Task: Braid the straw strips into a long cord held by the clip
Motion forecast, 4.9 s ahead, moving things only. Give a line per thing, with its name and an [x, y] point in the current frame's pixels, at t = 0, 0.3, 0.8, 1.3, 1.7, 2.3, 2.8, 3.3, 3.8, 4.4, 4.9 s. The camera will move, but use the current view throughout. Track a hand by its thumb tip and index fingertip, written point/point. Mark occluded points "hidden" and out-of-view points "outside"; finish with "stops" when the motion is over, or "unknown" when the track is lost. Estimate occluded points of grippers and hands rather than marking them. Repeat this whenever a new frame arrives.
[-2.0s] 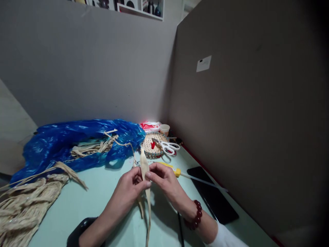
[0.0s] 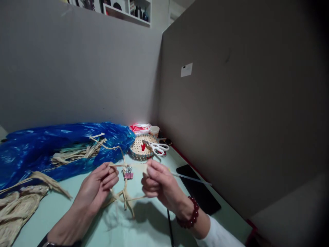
pale straw strip with a broad tip: [147, 180] [197, 147] [165, 143] hidden hidden hidden [178, 144] [150, 165] [138, 163] [110, 155] [110, 149]
narrow pale straw strip: [111, 178] [95, 172] [112, 179] [131, 182] [148, 184] [132, 170] [119, 159] [116, 203] [109, 230] [122, 223] [175, 147]
left hand: [114, 167]/[108, 170] [97, 161]/[95, 164] [118, 163]/[119, 175] [137, 178]/[137, 192] [133, 181]/[126, 198] unknown
right hand: [150, 168]/[154, 176] [199, 132]/[198, 141] [165, 143]/[165, 147] [141, 168]/[139, 175] [174, 172]/[174, 181] [170, 153]/[171, 155] [176, 145]/[176, 152] [149, 164]/[146, 169] [136, 157]/[134, 162] [109, 221]/[116, 215] [175, 150]/[173, 152]

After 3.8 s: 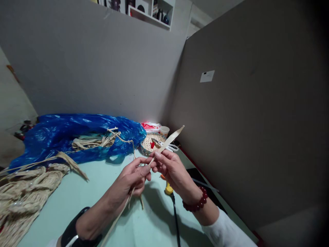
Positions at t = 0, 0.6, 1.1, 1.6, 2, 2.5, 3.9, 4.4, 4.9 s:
pale straw strip with a broad tip: [156, 156] [133, 145] [131, 140] [137, 173] hidden hidden [152, 182] [175, 189] [172, 186]
narrow pale straw strip: [121, 213] [132, 210] [185, 149] [184, 158] stops
braided straw cord: [134, 151] [134, 151] [134, 151] [134, 151] [134, 151] [140, 157] [138, 153] stops
left hand: [153, 162]/[153, 163] [135, 153]/[135, 159] [128, 148]/[129, 153] [141, 168]/[140, 180] [133, 167]/[132, 180] [134, 178]/[132, 184] [139, 174]/[138, 177] stops
right hand: [156, 151]/[152, 155] [130, 201]/[133, 199] [187, 151]/[185, 152] [146, 174]/[137, 164] [150, 176]/[146, 181] [142, 186]/[143, 190] [147, 174]/[146, 183] [145, 179]/[143, 185] [142, 179]/[142, 184]

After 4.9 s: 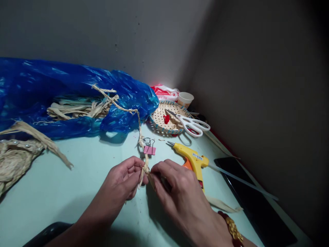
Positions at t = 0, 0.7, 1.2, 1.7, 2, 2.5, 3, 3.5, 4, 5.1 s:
pale straw strip with a broad tip: [213, 202] [221, 206] [216, 199] [207, 189] [202, 187] [205, 186] [213, 208] [205, 189] [197, 229] [140, 183]
left hand: [148, 168]/[147, 172] [146, 168]/[146, 176] [147, 170]/[146, 175] [147, 171]/[144, 178] [147, 171]/[142, 179] [148, 165]/[144, 172] [148, 166]/[140, 176] [150, 168]/[146, 172] [148, 169]/[145, 170] [148, 171]/[146, 175]
right hand: [154, 176]/[152, 184] [162, 180]/[159, 185] [157, 175]/[158, 185] [150, 175]/[140, 168] [148, 178]/[136, 167] [150, 175]/[144, 174] [153, 188]/[142, 175] [145, 195]/[139, 202] [141, 198]/[134, 184] [145, 203]/[135, 204]

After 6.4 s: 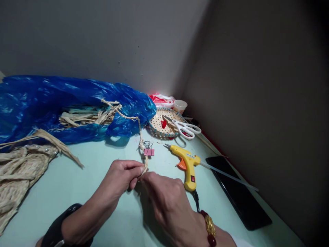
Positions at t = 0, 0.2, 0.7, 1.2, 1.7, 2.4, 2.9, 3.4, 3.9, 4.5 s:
pale straw strip with a broad tip: [143, 175] [143, 177] [143, 174] [172, 228] [187, 231] [170, 220] [174, 214] [178, 214] [188, 230] hidden
left hand: [147, 168]/[148, 170] [148, 168]/[149, 169] [148, 166]/[149, 169] [145, 165]/[147, 167] [150, 167]/[148, 173] [145, 173]/[143, 183] [145, 190]/[152, 182] [147, 168]/[146, 169] [154, 171]/[150, 177] [151, 173]/[146, 186]
right hand: [150, 186]/[141, 191] [145, 198]/[135, 186] [143, 194]/[138, 192] [142, 176]/[140, 175] [151, 175]/[150, 189] [151, 172]/[152, 179] [149, 172]/[150, 177] [153, 173]/[154, 174] [157, 175]/[152, 182] [154, 179]/[155, 186]

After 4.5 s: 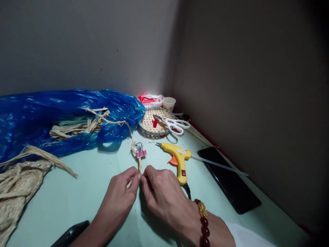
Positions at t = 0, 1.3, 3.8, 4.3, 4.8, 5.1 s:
pale straw strip with a broad tip: hidden [144, 216] [141, 180] [139, 182] [137, 183] [117, 216]
narrow pale straw strip: [195, 137] [195, 137] [195, 137] [191, 124] [192, 160] [162, 173]
left hand: [142, 174]/[138, 187] [139, 179]/[137, 193] unknown
right hand: [145, 178]/[146, 185] [143, 176]/[142, 189] [153, 176]/[153, 180] [188, 135]/[190, 130] [194, 161]/[195, 169] [163, 177]/[158, 175]

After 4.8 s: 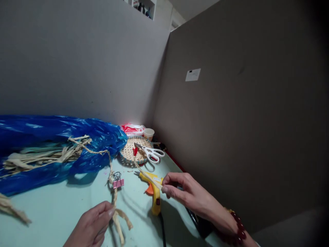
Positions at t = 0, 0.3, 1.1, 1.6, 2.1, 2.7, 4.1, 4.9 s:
pale straw strip with a broad tip: [111, 220] outside hidden hidden hidden outside hidden outside
narrow pale straw strip: [162, 187] [137, 203] [132, 204] [134, 213] [126, 220] [124, 216] [139, 215] [157, 232]
left hand: [121, 203]/[109, 221] [119, 205]/[109, 219] [118, 205]/[111, 217] [117, 205]/[113, 219] [118, 205]/[112, 221] [120, 205]/[113, 220] [121, 212]/[117, 223] [120, 208]/[116, 221]
right hand: [163, 187]/[164, 195] [137, 206]/[133, 205] [132, 203]/[128, 214] [128, 213]/[128, 227] [127, 221]/[131, 234] [126, 219]/[122, 231] [125, 214]/[131, 226] [123, 242]/[115, 239]

